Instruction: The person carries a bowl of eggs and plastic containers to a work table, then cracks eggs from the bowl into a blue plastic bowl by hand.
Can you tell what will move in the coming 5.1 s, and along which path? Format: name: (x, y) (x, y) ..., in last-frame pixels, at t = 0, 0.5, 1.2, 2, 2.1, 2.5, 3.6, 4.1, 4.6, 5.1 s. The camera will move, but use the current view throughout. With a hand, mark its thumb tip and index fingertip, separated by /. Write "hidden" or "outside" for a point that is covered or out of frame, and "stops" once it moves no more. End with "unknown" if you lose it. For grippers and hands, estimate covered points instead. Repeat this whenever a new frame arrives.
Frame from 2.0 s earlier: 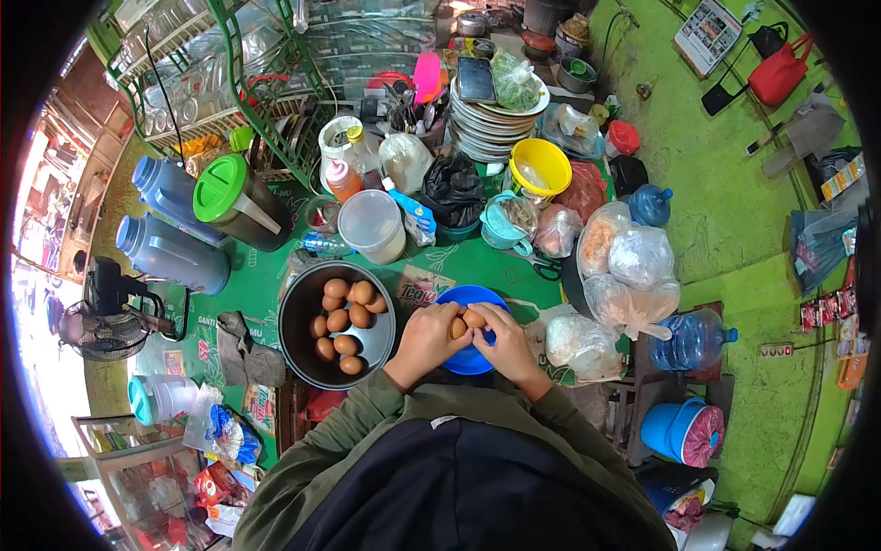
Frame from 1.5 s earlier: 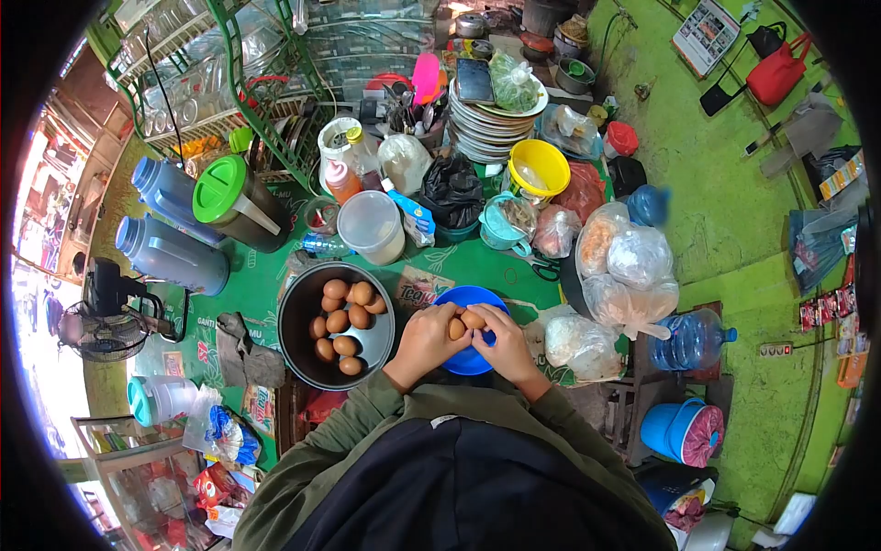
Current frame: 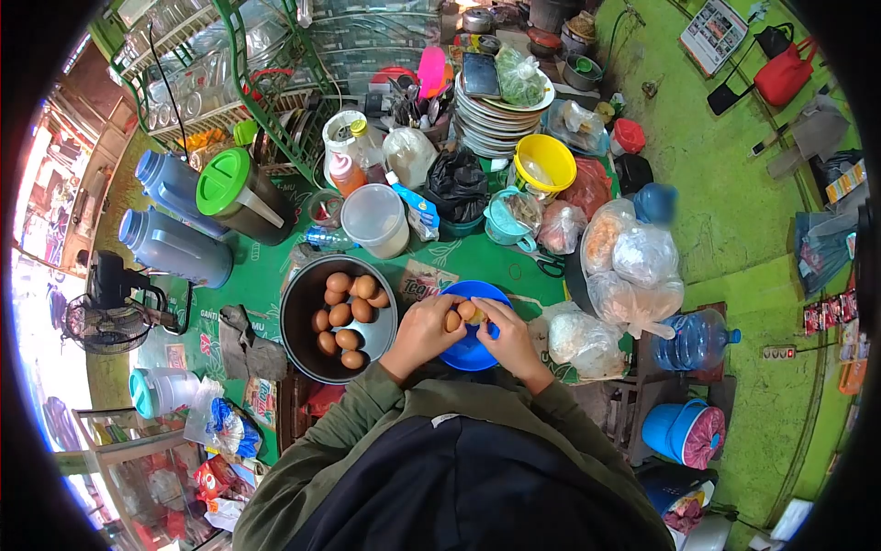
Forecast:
brown egg: (452, 321) (454, 328) hidden hidden (448, 322) (438, 315) (439, 320) (422, 315) (383, 325) (375, 361)
left hand: (463, 324)/(460, 302) (458, 332)/(464, 311) (456, 333)/(456, 319) (459, 334)/(455, 315) (463, 331)/(454, 310) (466, 318)/(464, 309) (463, 320)/(466, 310) (451, 319)/(445, 297) (412, 322)/(406, 302) (401, 357)/(395, 339)
right hand: (482, 325)/(477, 298) (496, 331)/(480, 312) (497, 339)/(493, 315) (492, 338)/(494, 308) (497, 335)/(501, 309) (497, 321)/(494, 298) (480, 329)/(477, 290) (481, 322)/(481, 291) (478, 320)/(486, 300) (478, 322)/(487, 302)

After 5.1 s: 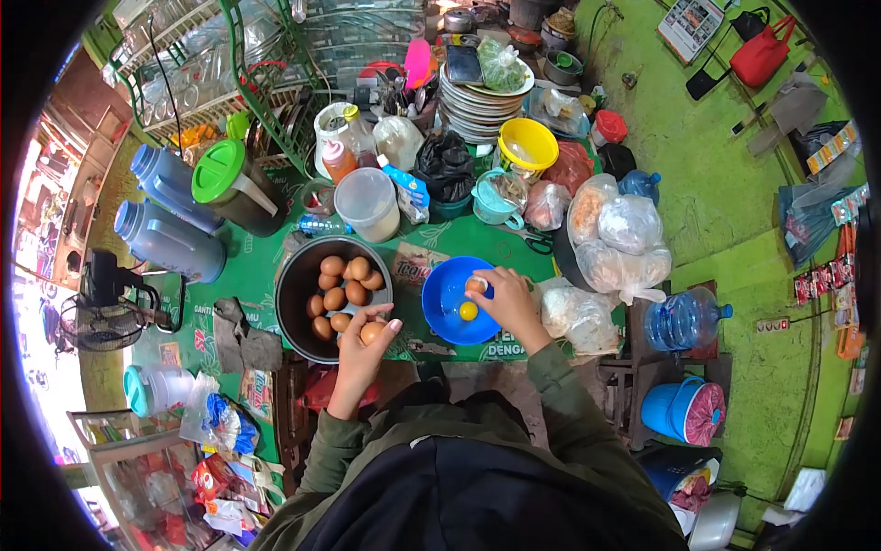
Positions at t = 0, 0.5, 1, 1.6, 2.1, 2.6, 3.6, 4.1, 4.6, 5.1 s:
brown egg: (476, 285) (544, 368) (506, 382) hidden hidden hidden hidden hidden hidden hidden
brown egg: (372, 332) (410, 451) (416, 484) (390, 502) (371, 489) (286, 406) (383, 318) (460, 301) (457, 301) (446, 297)
brown egg: (355, 292) (355, 292) (355, 292) (355, 292) (355, 292) (355, 292) (418, 299) (479, 297) (472, 293) (485, 287)
left hand: (398, 326)/(391, 310) (422, 438)/(419, 430) (427, 474)/(424, 468) (395, 491)/(400, 491) (348, 479)/(366, 474) (259, 393)/(286, 390) (366, 315)/(386, 301) (447, 287)/(465, 297) (449, 285)/(464, 292) (468, 305)/(463, 274)
right hand: (471, 294)/(480, 275) (537, 376)/(544, 355) (500, 382)/(501, 377) (498, 399)/(510, 386) (484, 389)/(478, 381) (357, 282)/(360, 280) (412, 317)/(418, 279) (474, 316)/(486, 282) (471, 310)/(479, 277) (491, 282)/(482, 278)

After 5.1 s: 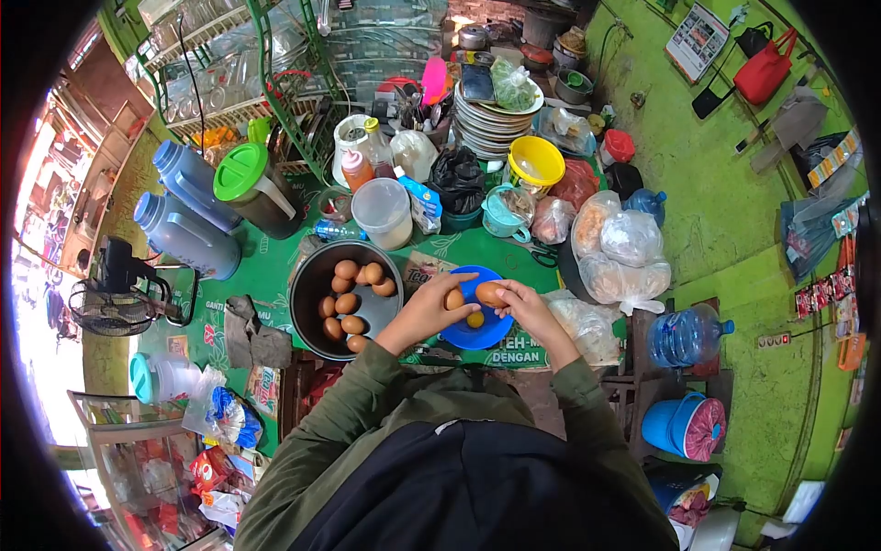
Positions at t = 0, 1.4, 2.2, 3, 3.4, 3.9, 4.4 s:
brown egg: (454, 300) (451, 305) hidden hidden (444, 298) (445, 311) (436, 314)
brown egg: (491, 293) (472, 298) (464, 303) (470, 305) (476, 296) (476, 300) (469, 305)
left hand: (475, 308)/(471, 280) (466, 311)/(461, 289) (456, 313)/(455, 294) (461, 320)/(459, 298) (470, 303)/(462, 283) (468, 315)/(465, 287) (457, 321)/(459, 293)
right hand: (498, 289)/(489, 285) (484, 307)/(477, 285) (507, 314)/(491, 287) (500, 321)/(498, 290) (485, 318)/(494, 286) (479, 316)/(485, 283) (473, 319)/(478, 292)

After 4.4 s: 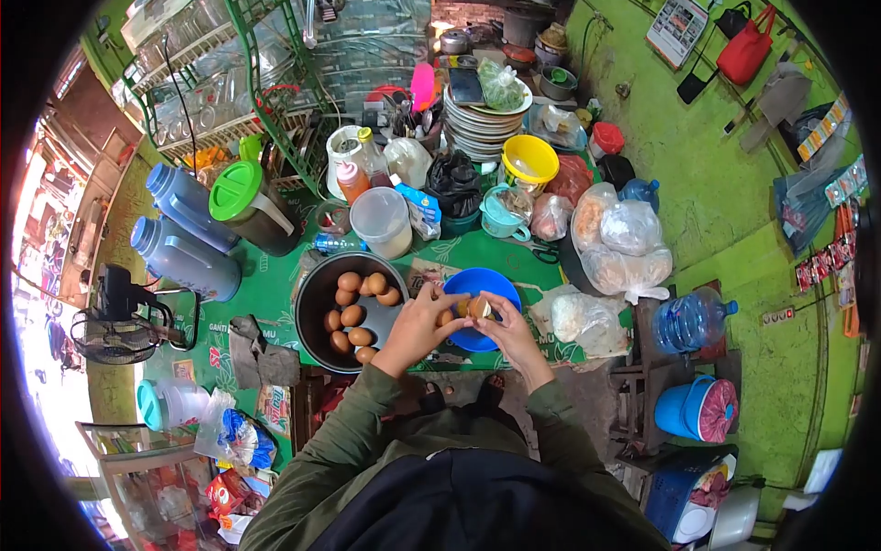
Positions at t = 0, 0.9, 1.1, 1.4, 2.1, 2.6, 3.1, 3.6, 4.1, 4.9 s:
brown egg: hidden (454, 394) (454, 394) (454, 394) (454, 394) (466, 380) hidden hidden hidden hidden
brown egg: (445, 318) (417, 466) (444, 470) (453, 460) (429, 446) (426, 446) (445, 446) (385, 494) (298, 407) (334, 303)
brown egg: (476, 307) (516, 407) (509, 400) (499, 375) hidden hidden hidden hidden hidden hidden
brown egg: (361, 336) (361, 336) (361, 336) (361, 336) (361, 336) (361, 336) (361, 336) (361, 336) (361, 336) (388, 290)
left hand: (467, 324)/(466, 296) (427, 456)/(423, 454) (453, 463)/(449, 462) (460, 455)/(456, 454) (435, 439)/(433, 441) (429, 438)/(428, 438) (450, 441)/(445, 445) (393, 483)/(389, 490) (302, 387)/(303, 395) (316, 302)/(332, 280)
right hand: (481, 321)/(484, 293) (522, 413)/(519, 399) (513, 405)/(512, 395) (496, 377)/(497, 371) (453, 383)/(456, 375) (462, 376)/(469, 371) (499, 364)/(511, 355) (514, 469)/(508, 458) (356, 315)/(346, 306) (385, 293)/(374, 288)

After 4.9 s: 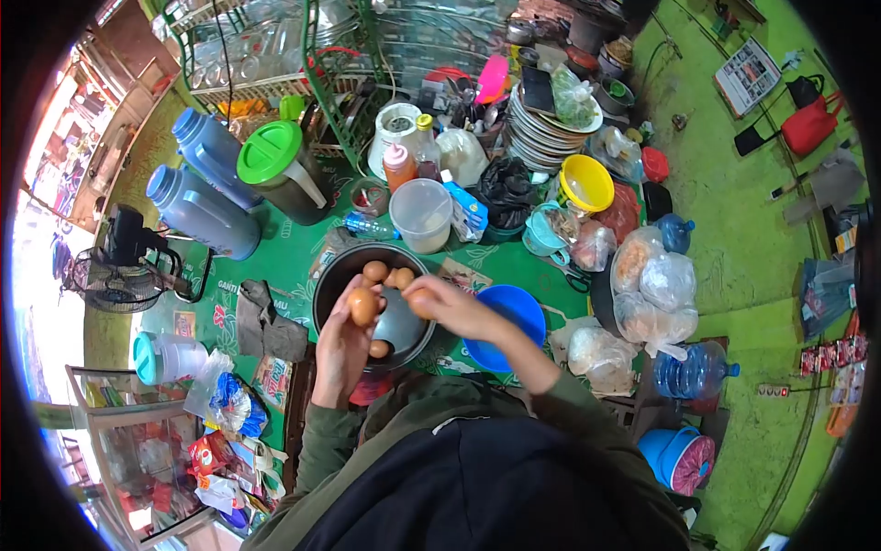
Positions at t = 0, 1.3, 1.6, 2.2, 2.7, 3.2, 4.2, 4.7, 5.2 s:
brown egg: (362, 306) (500, 323) (501, 321) (505, 326) (503, 319) (509, 320) (502, 333) (502, 333) (510, 322)
brown egg: (421, 302) (523, 327) (533, 328) (525, 335) (520, 329) (528, 332) (535, 327) (529, 332) (540, 343)
left hand: (344, 304)/(363, 279) (501, 310)/(508, 311) (500, 316)/(497, 307) (505, 335)/(504, 313) (503, 332)/(500, 308) (498, 335)/(510, 312) (492, 344)/(506, 324) (496, 342)/(514, 318) (504, 327)/(505, 303)
right hand: (417, 303)/(405, 294) (516, 339)/(533, 311) (531, 334)/(533, 313) (506, 337)/(515, 317) (504, 331)/(510, 310) (516, 335)/(520, 311) (536, 346)/(537, 322) (531, 348)/(535, 326) (521, 340)/(525, 325)

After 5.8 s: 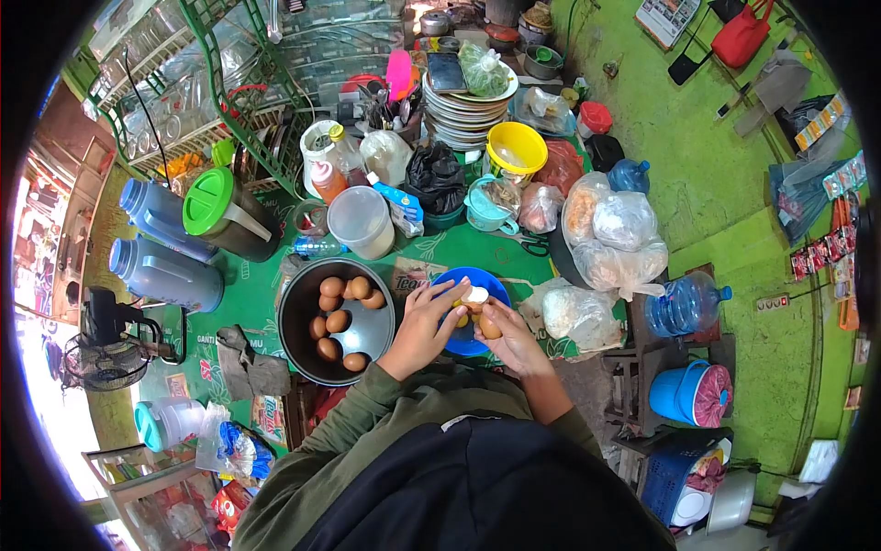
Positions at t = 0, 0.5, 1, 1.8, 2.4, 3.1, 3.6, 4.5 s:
brown egg: (472, 296) (463, 300) (483, 321) (493, 389) (488, 341) hidden hidden hidden
brown egg: (489, 325) (484, 330) (501, 342) (504, 404) (487, 349) (510, 414) (535, 448) (513, 344)
left hand: (463, 314)/(467, 285) (466, 319)/(451, 267) (479, 344)/(478, 286) (456, 460)/(425, 447) (465, 435)/(456, 431) (434, 444)/(420, 434) (390, 479)/(369, 470) (342, 317)/(334, 311)
right hand: (488, 306)/(476, 298) (481, 310)/(467, 296) (497, 323)/(484, 311) (500, 390)/(496, 388) (489, 334)/(487, 336) (511, 402)/(504, 405) (529, 436)/(521, 428) (505, 323)/(502, 316)

